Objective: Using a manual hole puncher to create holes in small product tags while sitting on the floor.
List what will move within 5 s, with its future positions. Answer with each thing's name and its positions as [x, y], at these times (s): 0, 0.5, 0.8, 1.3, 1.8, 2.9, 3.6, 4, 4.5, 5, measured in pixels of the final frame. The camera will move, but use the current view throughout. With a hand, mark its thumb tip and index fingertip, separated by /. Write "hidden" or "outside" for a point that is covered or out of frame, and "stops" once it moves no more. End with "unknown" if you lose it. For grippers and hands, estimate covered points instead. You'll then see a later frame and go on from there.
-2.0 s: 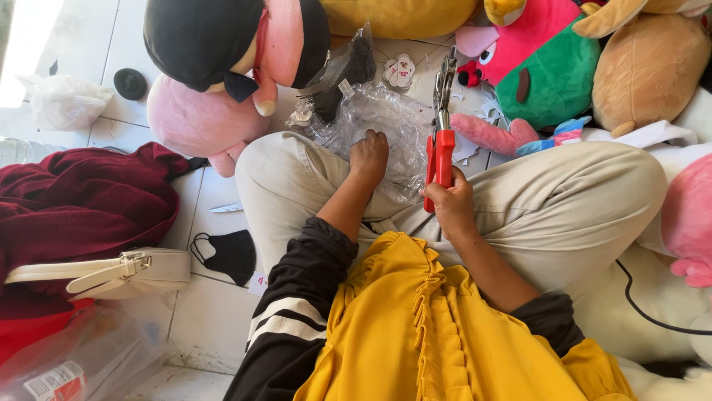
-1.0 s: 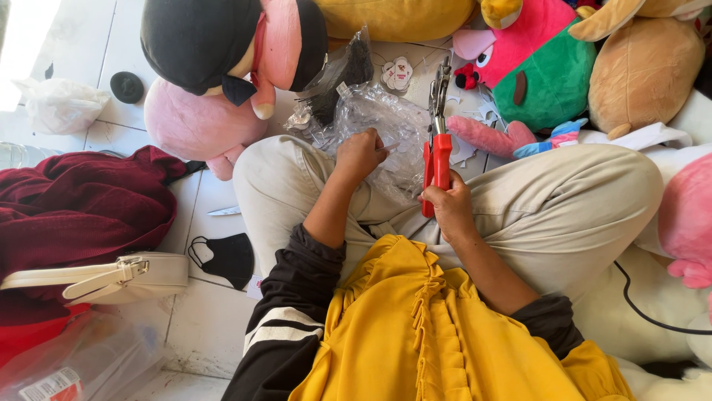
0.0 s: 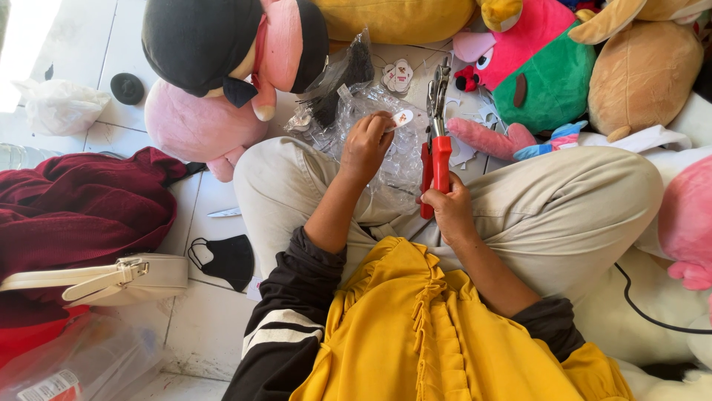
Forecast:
red-handled hole punch pliers: [437, 137] [437, 137] [440, 137] [434, 138] [403, 154] [393, 161] stops
white oval product tag: [399, 119] [416, 133] [422, 139] [404, 131] [360, 102] stops
left hand: [392, 126]/[393, 127] [406, 139]/[411, 133] [410, 144]/[418, 133] [406, 134]/[402, 129] [362, 104]/[362, 116] [366, 108]/[362, 119] [364, 106]/[360, 118] [361, 103]/[360, 117] stops
right hand: [421, 197]/[436, 169] [419, 198]/[433, 170] [420, 196]/[433, 170] [423, 202]/[431, 177] [414, 217]/[415, 198] [411, 224]/[407, 206] [399, 227]/[396, 201] stops

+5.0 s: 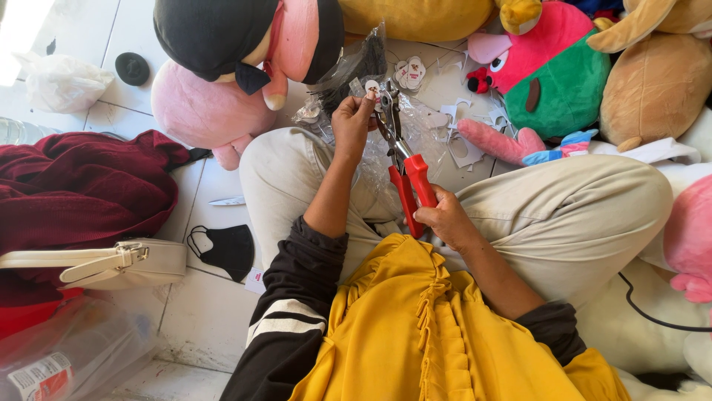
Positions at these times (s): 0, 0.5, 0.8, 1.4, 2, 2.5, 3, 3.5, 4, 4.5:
red-handled hole punch pliers: [404, 156] [403, 157] [403, 156] [429, 132] [425, 135] [412, 140] [425, 136] [422, 146] [420, 136] [418, 140]
white oval product tag: [373, 92] [373, 94] [373, 94] [417, 45] [410, 42] [384, 50] [426, 46] [405, 61] [407, 50] [400, 54]
left hand: [371, 94]/[371, 108] [371, 94]/[371, 107] [371, 92]/[372, 105] [453, 185]/[409, 137] [455, 195]/[439, 157] [443, 185]/[428, 151] [446, 190]/[433, 161] [452, 203]/[441, 165] [451, 191]/[441, 163] [456, 202]/[432, 153]
right hand: [410, 221]/[407, 195] [408, 222]/[405, 195] [411, 223]/[408, 195] [427, 192]/[431, 190] [425, 193]/[448, 175] [437, 188]/[450, 148] [395, 223]/[438, 155] [408, 205]/[423, 168] [408, 192]/[422, 174] [414, 192]/[428, 177]

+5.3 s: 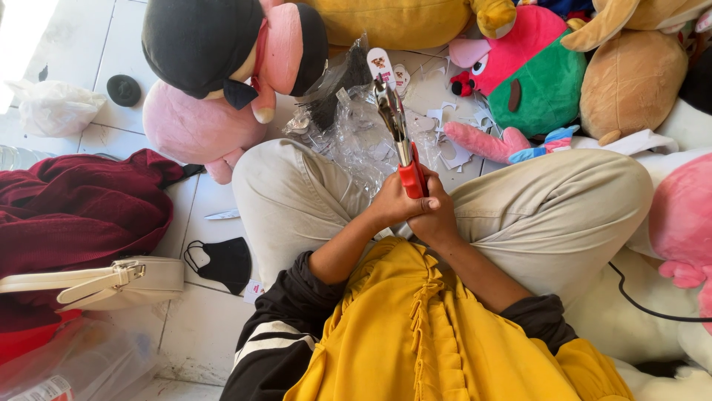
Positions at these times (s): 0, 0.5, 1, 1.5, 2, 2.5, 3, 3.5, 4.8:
red-handled hole punch pliers: [404, 150] [410, 133] [414, 133] [414, 133] [418, 142] [393, 160] [388, 163] [384, 164] [425, 155]
white oval product tag: [380, 67] [394, 64] [402, 68] [401, 72] [400, 58] [362, 86] [361, 93] [358, 93] [372, 86]
left hand: [445, 204]/[436, 174] [441, 175]/[424, 176] [443, 169]/[422, 178] [442, 168]/[422, 177] [386, 122]/[391, 132] [357, 98]/[370, 91] [354, 105]/[366, 104] [352, 103]/[366, 99] [377, 92]/[381, 95]
right hand: [409, 199]/[416, 172] [414, 190]/[417, 177] [415, 187]/[415, 178] [412, 191]/[411, 183] [416, 208]/[410, 196] [404, 228]/[393, 211] [400, 233]/[385, 212] [403, 239]/[373, 207] [411, 215]/[399, 190]

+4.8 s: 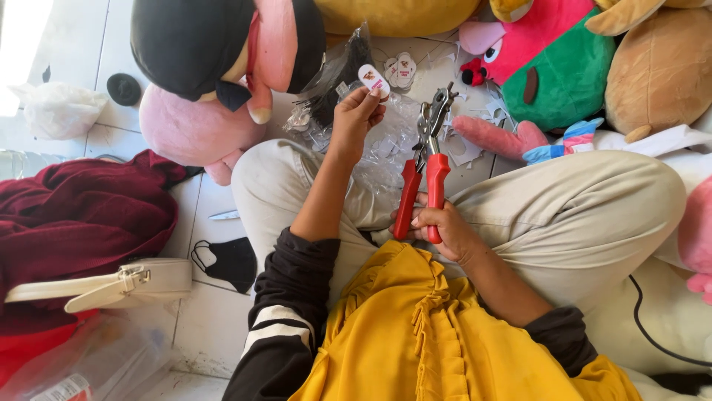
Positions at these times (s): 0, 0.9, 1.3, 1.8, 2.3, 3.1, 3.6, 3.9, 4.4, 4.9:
red-handled hole punch pliers: [427, 159] [416, 170] [417, 169] [419, 163] [431, 150] [425, 155] stops
white oval product tag: [374, 80] [403, 74] stops
left hand: [377, 91]/[381, 93] [399, 73]/[400, 73] [395, 74]/[400, 72] [393, 79]/[400, 73] [376, 178]/[375, 186] [380, 155]/[376, 153] [377, 151]/[375, 152] [378, 155]/[377, 156] [390, 158]/[379, 134] [380, 148]/[381, 149]
right hand: [411, 224]/[401, 195] [411, 237]/[410, 219] [411, 235]/[409, 218] [418, 232]/[412, 215] [407, 217]/[404, 184] [404, 224]/[410, 191] [404, 225]/[413, 192] stops

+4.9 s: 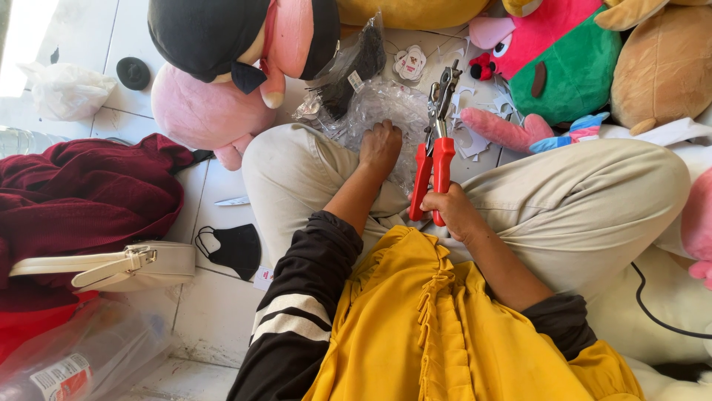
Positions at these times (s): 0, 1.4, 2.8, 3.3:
red-handled hole punch pliers: [438, 140] [405, 154] [398, 161] [397, 162]
white oval product tag: hidden [372, 102] [359, 88] [360, 89]
left hand: [390, 136]/[391, 138] [361, 102]/[366, 87] [359, 94]/[351, 79] [361, 95]/[352, 79]
right hand: [418, 207]/[427, 179] [412, 235]/[401, 202] [414, 225]/[414, 212] [414, 223]/[419, 218]

